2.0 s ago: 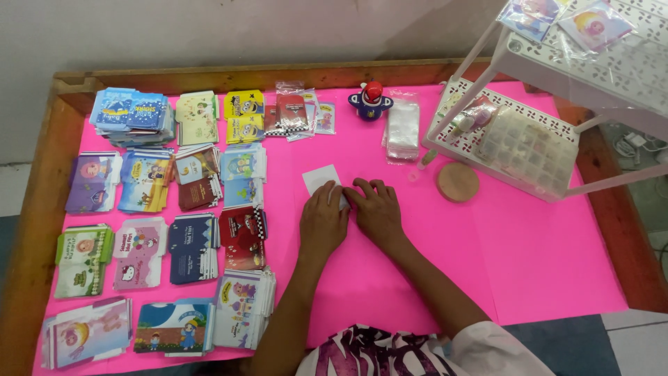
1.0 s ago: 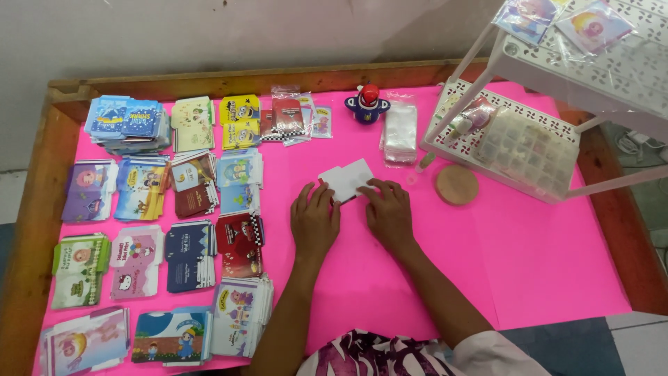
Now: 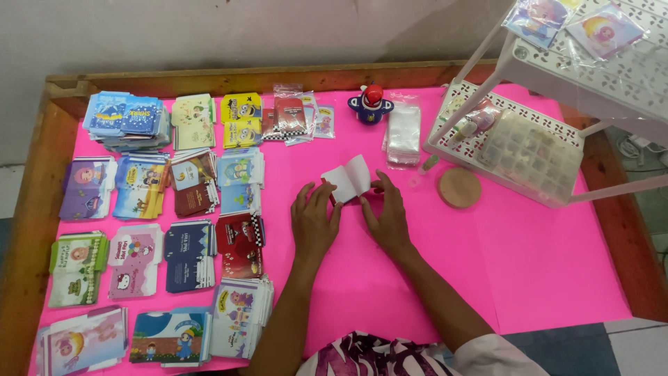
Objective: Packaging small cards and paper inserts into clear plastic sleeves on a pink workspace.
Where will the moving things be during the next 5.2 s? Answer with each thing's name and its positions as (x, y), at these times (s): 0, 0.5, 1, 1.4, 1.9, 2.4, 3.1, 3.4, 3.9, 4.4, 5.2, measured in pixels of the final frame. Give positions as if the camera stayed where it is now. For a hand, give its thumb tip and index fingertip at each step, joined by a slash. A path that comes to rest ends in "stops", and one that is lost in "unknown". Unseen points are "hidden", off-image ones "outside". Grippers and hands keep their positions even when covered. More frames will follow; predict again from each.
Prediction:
small red printed paper envelope: (347, 180) (341, 186) (339, 187) (339, 188) (340, 188) (338, 186) (337, 183) (336, 181) (343, 192) (345, 196) (347, 196)
right hand: (362, 199)/(378, 172) (359, 206)/(372, 172) (359, 207)/(355, 181) (360, 207)/(352, 186) (363, 207)/(355, 181) (364, 205)/(352, 177) (357, 190)/(348, 159) (351, 195)/(345, 164) (354, 198)/(343, 173) (356, 195)/(342, 168) (380, 195)/(365, 178)

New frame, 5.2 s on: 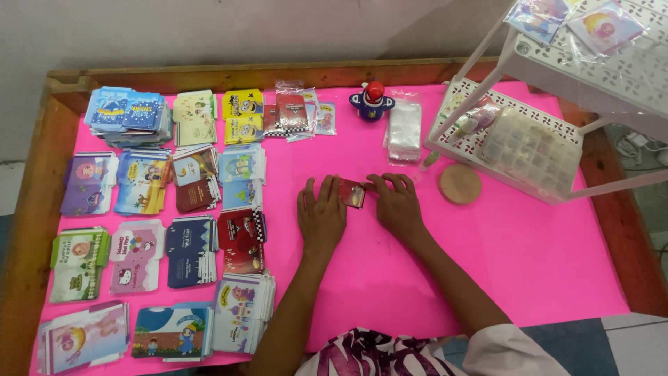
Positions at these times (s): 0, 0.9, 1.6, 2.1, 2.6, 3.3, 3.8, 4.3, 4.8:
small red printed paper envelope: (349, 192) (347, 191) (349, 191) (349, 191) (348, 190) (355, 166) (345, 169) (366, 165) (369, 164)
left hand: (337, 197)/(338, 177) (340, 195)/(336, 179) (340, 197)/(335, 180) (340, 197)/(335, 180) (352, 198)/(334, 178) (369, 180)/(360, 180) (349, 177)/(345, 174) (359, 184)/(355, 181) (356, 180)/(353, 179)
right hand: (382, 191)/(367, 173) (345, 177)/(361, 157) (363, 184)/(373, 159) (367, 185)/(372, 162) (362, 189)/(362, 175) (370, 180)/(371, 181) (366, 181)/(379, 159) (375, 173)/(378, 171) (377, 172)/(380, 171)

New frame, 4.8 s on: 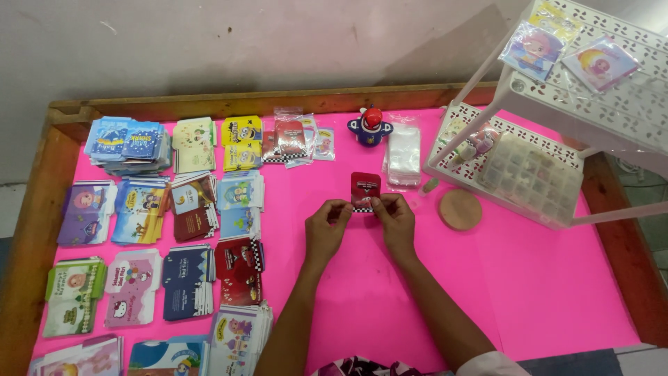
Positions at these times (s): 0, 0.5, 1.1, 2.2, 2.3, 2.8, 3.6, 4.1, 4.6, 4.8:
small red printed paper envelope: (364, 192) (363, 192) (364, 194) (352, 213) (353, 212) (351, 199) (351, 199) (331, 195) stops
left hand: (350, 208)/(348, 207) (350, 214)/(348, 216) (347, 208)/(343, 218) (338, 200)/(340, 210) (338, 199)/(343, 207) (343, 201)/(345, 208) (351, 204)/(340, 199) (333, 194)/(331, 201) stops
right hand: (372, 200)/(376, 199) (371, 201)/(375, 199) (372, 201)/(376, 199) (360, 208)/(360, 210) (361, 206)/(361, 209) (360, 210)/(360, 211) (363, 208)/(362, 210) (372, 198)/(376, 201) (395, 175)/(393, 169) (393, 170)/(392, 173)

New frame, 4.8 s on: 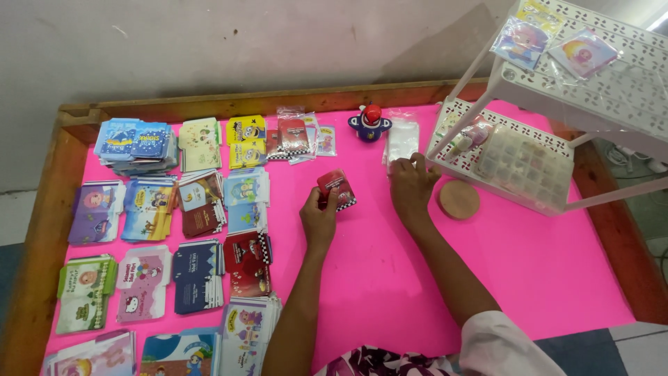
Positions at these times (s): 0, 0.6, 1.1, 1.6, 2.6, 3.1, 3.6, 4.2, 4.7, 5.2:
small red printed paper envelope: (336, 190) (336, 190) (330, 189) (341, 197) (367, 203) (362, 204) (362, 200) (363, 200) (361, 196) (353, 196)
clear plastic sleeve: hidden (401, 155) (359, 188) (352, 210) (325, 191) (329, 196) (321, 194) (319, 189) (321, 191) (315, 193)
left hand: (337, 190)/(336, 196) (340, 191)/(337, 197) (332, 188)/(332, 193) (344, 195)/(342, 188) (325, 194)/(323, 190) (331, 195)/(287, 185) (337, 196)/(289, 184) (341, 195)/(295, 179) (344, 198)/(300, 182) (337, 194)/(293, 182)
right hand: (394, 167)/(393, 170) (386, 176)/(390, 179) (353, 205)/(352, 207) (373, 198)/(376, 193) (371, 196)/(373, 195) (368, 198)/(372, 194) (369, 196)/(373, 191) (366, 199)/(374, 191) (367, 196)/(376, 191) (365, 197)/(369, 194)

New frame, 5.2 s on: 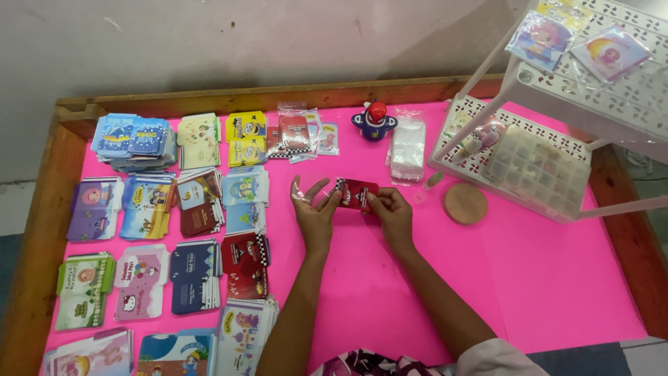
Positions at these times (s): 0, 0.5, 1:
clear plastic sleeve: (316, 191) (320, 195) (332, 205)
left hand: (338, 193)/(293, 178) (347, 195)/(301, 178) (338, 192)/(316, 173)

